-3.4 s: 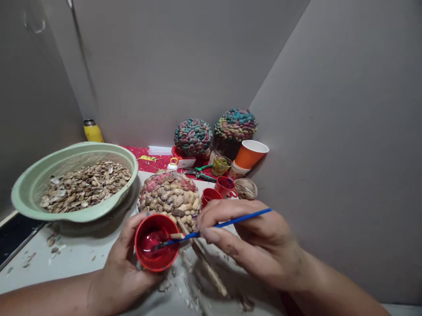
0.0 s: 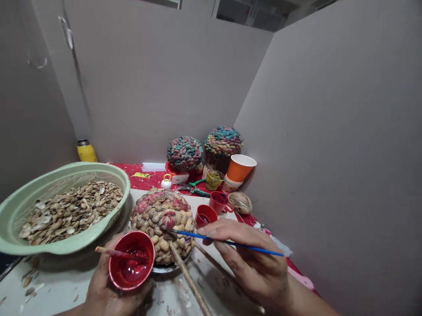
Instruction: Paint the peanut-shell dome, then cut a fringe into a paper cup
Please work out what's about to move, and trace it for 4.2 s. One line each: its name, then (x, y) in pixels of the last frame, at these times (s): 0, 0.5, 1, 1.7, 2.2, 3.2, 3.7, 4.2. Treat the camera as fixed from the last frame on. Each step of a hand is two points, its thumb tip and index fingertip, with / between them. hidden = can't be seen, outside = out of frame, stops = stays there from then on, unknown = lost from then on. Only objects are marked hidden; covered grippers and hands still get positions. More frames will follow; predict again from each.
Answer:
blue paintbrush: (224, 242) (244, 242) (201, 288) (218, 236) (232, 210) (243, 256) (245, 266) (240, 223)
red paint cup with wooden stirrer: (133, 261) (135, 263) (142, 282) (138, 263) (131, 258) stops
right hand: (214, 244)/(208, 237) (232, 241)/(232, 236) (194, 290)/(181, 308) (215, 234)/(216, 233) (233, 206)/(230, 210) (242, 258)/(231, 261) (245, 271)/(227, 269) (235, 225)/(235, 228)

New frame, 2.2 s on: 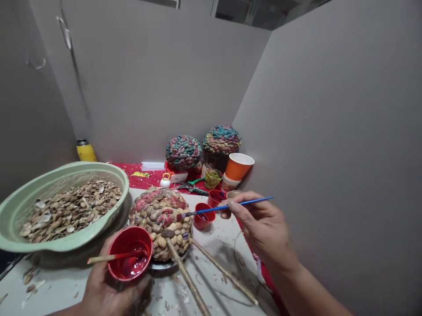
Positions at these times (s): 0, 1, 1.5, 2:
blue paintbrush: (228, 206) (236, 250) (238, 259) (235, 219)
right hand: (229, 203)/(226, 207) (236, 252)/(225, 255) (238, 265)/(220, 262) (231, 222)/(230, 223)

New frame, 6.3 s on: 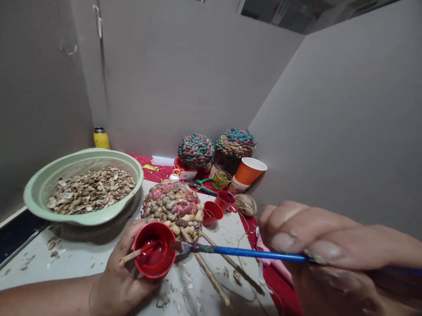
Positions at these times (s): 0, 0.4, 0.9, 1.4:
blue paintbrush: (297, 258) (212, 270) (205, 257) (261, 217)
red paint cup with wooden stirrer: (154, 250) (157, 257) (157, 254) (151, 241)
right hand: (319, 262)/(298, 256) (211, 285)/(193, 287) (199, 265)/(191, 272) (261, 214)/(260, 215)

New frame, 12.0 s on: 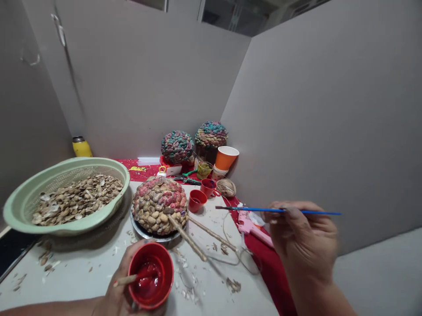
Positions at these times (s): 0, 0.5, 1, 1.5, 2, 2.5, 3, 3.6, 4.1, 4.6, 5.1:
blue paintbrush: (277, 211) (347, 280) (320, 258) (304, 253) (258, 227) (261, 222) (244, 207) (228, 209) (235, 209) (231, 207) (215, 228)
red paint cup with wooden stirrer: hidden (172, 296) (181, 280) (156, 272) (117, 249) (104, 247) (100, 246) (99, 246) (101, 246) (109, 250) (109, 250)
right hand: (285, 206)/(285, 209) (359, 286)/(348, 276) (323, 258)/(312, 249) (288, 252)/(289, 244) (242, 238)/(247, 222) (243, 227)/(244, 216) (230, 218)/(232, 209) (217, 225)/(218, 213) (223, 219)/(225, 209) (224, 217)/(223, 208) (213, 239)/(207, 233)

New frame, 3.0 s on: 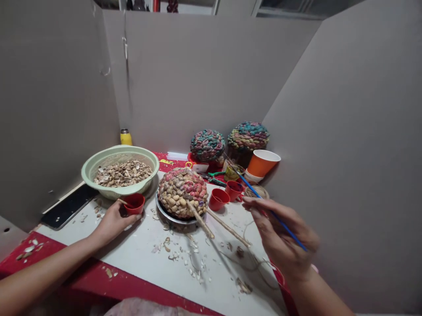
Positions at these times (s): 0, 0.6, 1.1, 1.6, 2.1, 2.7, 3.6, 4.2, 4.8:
blue paintbrush: (265, 205) (245, 201) (255, 204) (252, 203) (230, 218) (239, 209) (242, 176) (230, 183) (241, 187)
left hand: (141, 213)/(134, 203) (140, 214)/(133, 205) (138, 217)/(131, 205) (131, 246)/(132, 235) (189, 219)/(206, 212) (203, 184)/(220, 177) (209, 196)/(227, 185) (223, 227)/(227, 243) (207, 218)/(211, 223)
right hand: (248, 212)/(251, 203) (233, 214)/(233, 201) (241, 213)/(243, 201) (243, 213)/(242, 201) (227, 228)/(221, 218) (224, 218)/(230, 206) (229, 187)/(227, 180) (221, 192)/(215, 186) (229, 194)/(228, 192)

